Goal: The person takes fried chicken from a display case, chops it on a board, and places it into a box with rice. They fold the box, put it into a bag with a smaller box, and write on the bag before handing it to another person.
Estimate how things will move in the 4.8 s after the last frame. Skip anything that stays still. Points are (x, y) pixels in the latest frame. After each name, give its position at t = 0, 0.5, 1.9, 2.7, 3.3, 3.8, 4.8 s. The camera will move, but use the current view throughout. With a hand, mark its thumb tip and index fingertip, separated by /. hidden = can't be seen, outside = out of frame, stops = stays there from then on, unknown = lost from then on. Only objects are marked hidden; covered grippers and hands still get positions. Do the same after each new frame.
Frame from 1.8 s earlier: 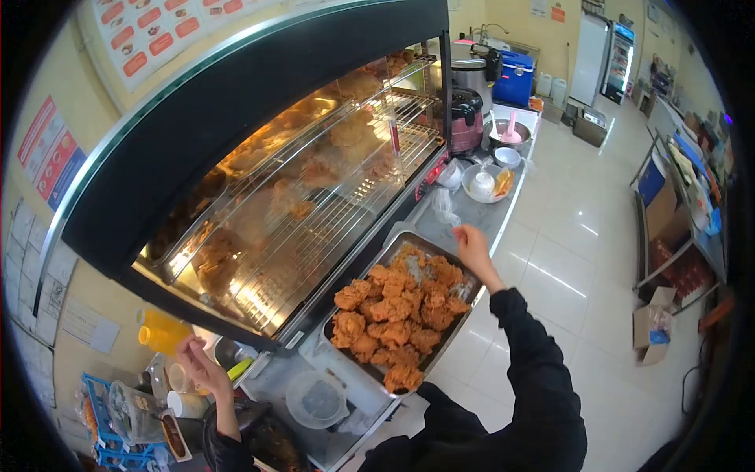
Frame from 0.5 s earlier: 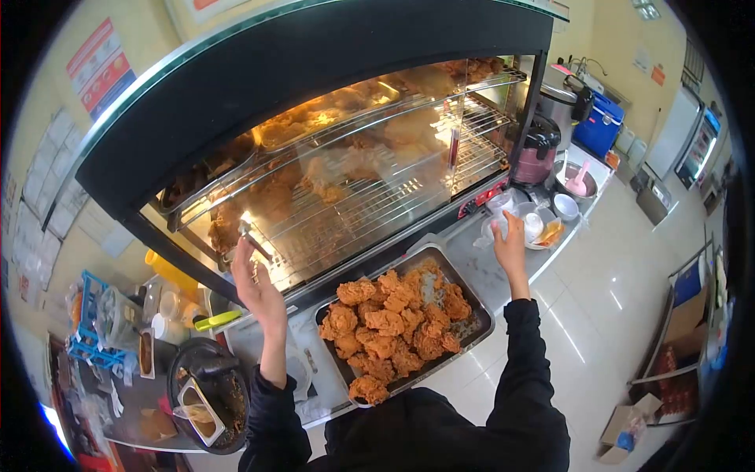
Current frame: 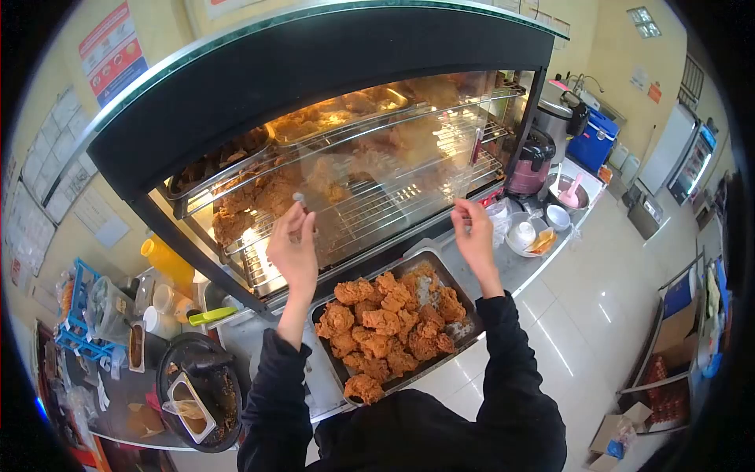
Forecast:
sliding glass door: (368, 171) (447, 146) (461, 141) stops
blue and white glove box: hidden hidden (249, 285) (231, 261) (184, 312) (208, 310) (208, 310)
left hand: (309, 217)/(298, 206) (404, 185)/(398, 166) (167, 339)/(169, 336) (219, 288)/(207, 274) (162, 316)/(190, 322) (217, 363)/(232, 358) (218, 360)/(215, 357)
right hand: (457, 213)/(458, 202) (450, 268)/(448, 257) (218, 267)/(219, 260) (157, 273)/(163, 271) (197, 289)/(203, 291) (226, 332)/(227, 326) (238, 398)/(220, 383)

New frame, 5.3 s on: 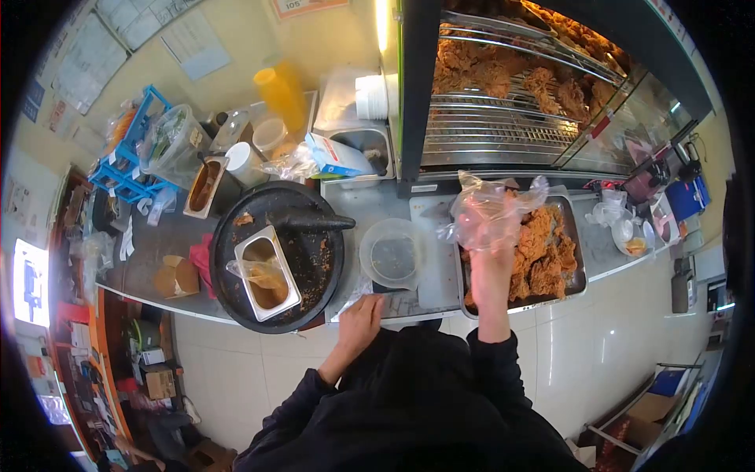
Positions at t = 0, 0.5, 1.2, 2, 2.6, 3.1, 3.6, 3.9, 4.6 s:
small fried chicken pieces: hidden hidden hidden hidden hidden hidden (499, 26) (502, 81) (395, 255)
left hand: (381, 305)/(381, 294) (379, 308)/(379, 290) (447, 285)/(450, 286) (408, 296)/(405, 285) (383, 300)/(384, 294) (375, 306)/(376, 302) (359, 307)/(363, 308) (330, 310)/(340, 312) (319, 301)/(331, 302)
right hand: (484, 226)/(498, 199) (465, 232)/(495, 195) (534, 241)/(504, 203) (473, 8)/(470, 3) (470, 7)/(464, 4) (461, 31)/(468, 29) (487, 24)/(477, 0) (467, 89)/(459, 62) (472, 29)/(490, 21)

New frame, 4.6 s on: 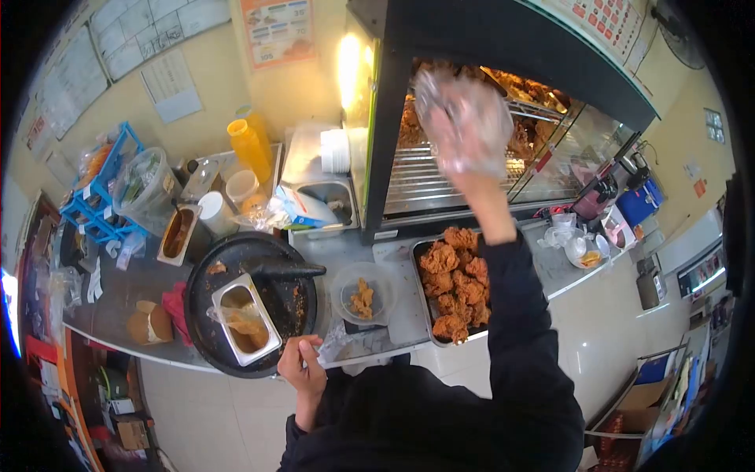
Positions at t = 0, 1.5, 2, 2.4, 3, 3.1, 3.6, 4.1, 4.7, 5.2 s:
metal tray of fried chicken: (460, 286) (460, 286) (460, 286) (460, 286) (460, 286) (460, 286) (476, 283) (502, 285) (531, 278) (538, 278)
left hand: (304, 339)/(315, 340) (315, 364)/(325, 367) (321, 358)/(330, 361) (328, 351)/(337, 353) (345, 337)/(352, 340) (367, 332)/(373, 334) (417, 323)/(416, 320) (450, 318)/(447, 317) (484, 296)/(481, 294) (478, 291)/(476, 289)
right hand: (434, 101)/(448, 92) (458, 84)/(451, 77) (452, 84)/(450, 71) (444, 86)/(442, 72) (505, 249)/(512, 234) (553, 271)/(551, 266) (541, 305)/(539, 306) (562, 305)/(559, 307) (564, 340)/(558, 331) (537, 346)/(530, 334)

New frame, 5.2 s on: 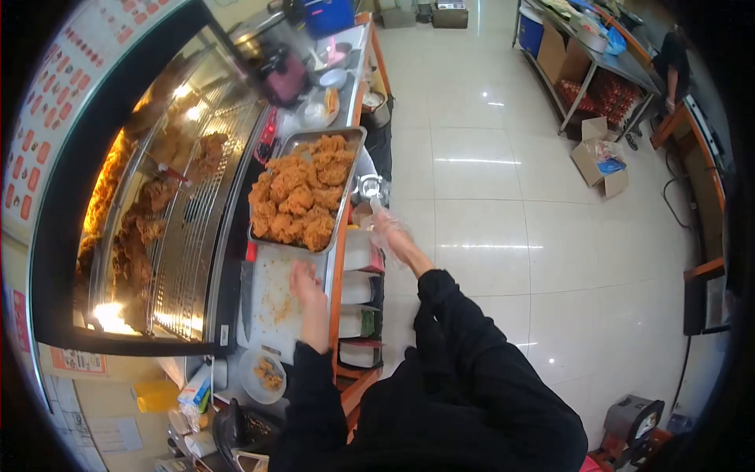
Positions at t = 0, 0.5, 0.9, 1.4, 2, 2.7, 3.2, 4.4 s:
small orange, green and white takeaway box: (361, 216) (361, 216) (361, 216) (363, 234) (383, 215) (592, 199) (674, 154) (697, 106)
left hand: (297, 264)/(299, 262) (400, 246)/(400, 244) (349, 231)/(340, 234) (353, 233)/(341, 236) (387, 231)/(358, 211) (584, 208)/(574, 186) (669, 167)/(661, 154) (694, 114)/(691, 107)
right hand: (380, 212)/(369, 211) (476, 244)/(468, 242) (420, 223)/(421, 217) (371, 241)/(369, 236) (458, 274)/(461, 271) (606, 277)/(608, 279) (650, 252)/(648, 256) (696, 158)/(697, 160)

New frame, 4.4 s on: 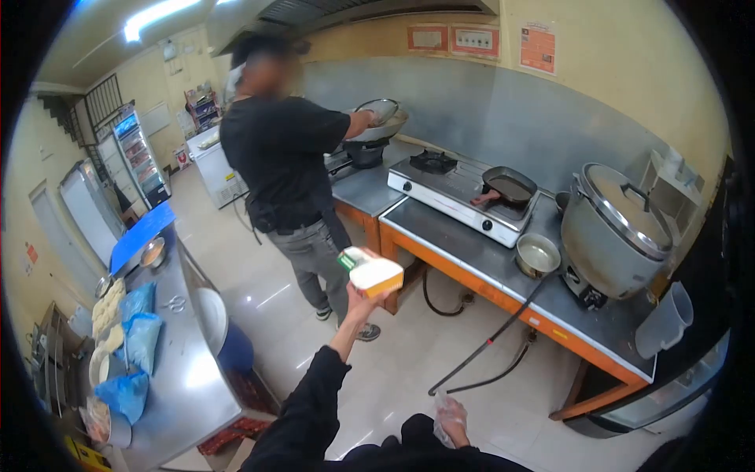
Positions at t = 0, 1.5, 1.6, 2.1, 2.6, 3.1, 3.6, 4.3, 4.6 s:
small orange, green and white takeaway box: (373, 273) (361, 156) (362, 157) (363, 157) (357, 159) (362, 161) (358, 246) hidden hidden
left hand: (382, 291)/(366, 274) (377, 162)/(353, 155) (376, 163)/(353, 155) (377, 161)/(353, 155) (373, 164)/(348, 159) (376, 163)/(351, 156) (391, 243)/(351, 238) unknown
right hand: (438, 410)/(445, 400) (405, 242)/(403, 240) (403, 241)/(402, 239) (405, 239)/(406, 240) (403, 241)/(405, 242) (406, 252)/(404, 251) (408, 312)/(399, 312) outside outside

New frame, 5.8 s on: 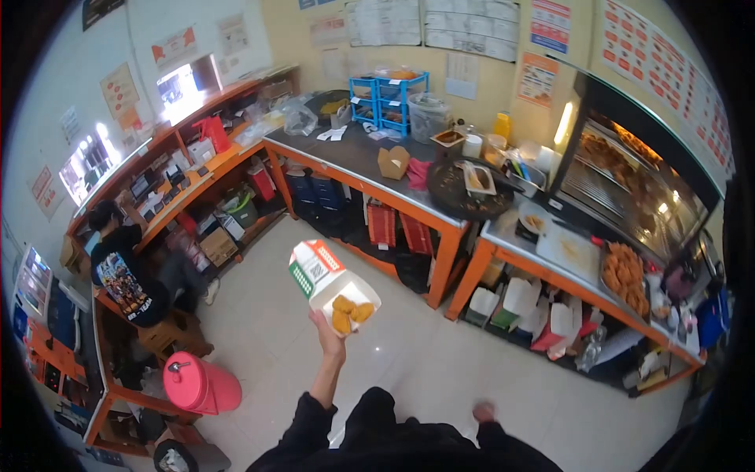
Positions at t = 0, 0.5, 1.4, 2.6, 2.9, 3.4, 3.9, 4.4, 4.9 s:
small fried chicken pieces: (533, 221) (533, 221) (539, 217) (570, 246) stops
small orange, green and white takeaway box: (335, 289) (345, 165) (368, 137) stops
red-handled knife: hidden hidden (581, 217) (582, 231) (577, 227) (582, 217) (579, 239) (580, 236) (573, 244)
left hand: (316, 312)/(323, 300) (335, 170)/(334, 172) (467, 133)/(462, 129) (542, 190)/(540, 186) (542, 197)/(542, 195) (565, 205)/(568, 202) (571, 238)/(570, 235) (576, 222)/(575, 224) (571, 232)/(564, 237)
right hand: (475, 412)/(477, 410) (447, 292)/(452, 288) (536, 221)/(538, 216) (592, 238)/(592, 239) (581, 236)/(581, 234) (590, 249)/(592, 244) (581, 272)/(585, 265) (583, 269)/(584, 267) (574, 272)/(577, 272)

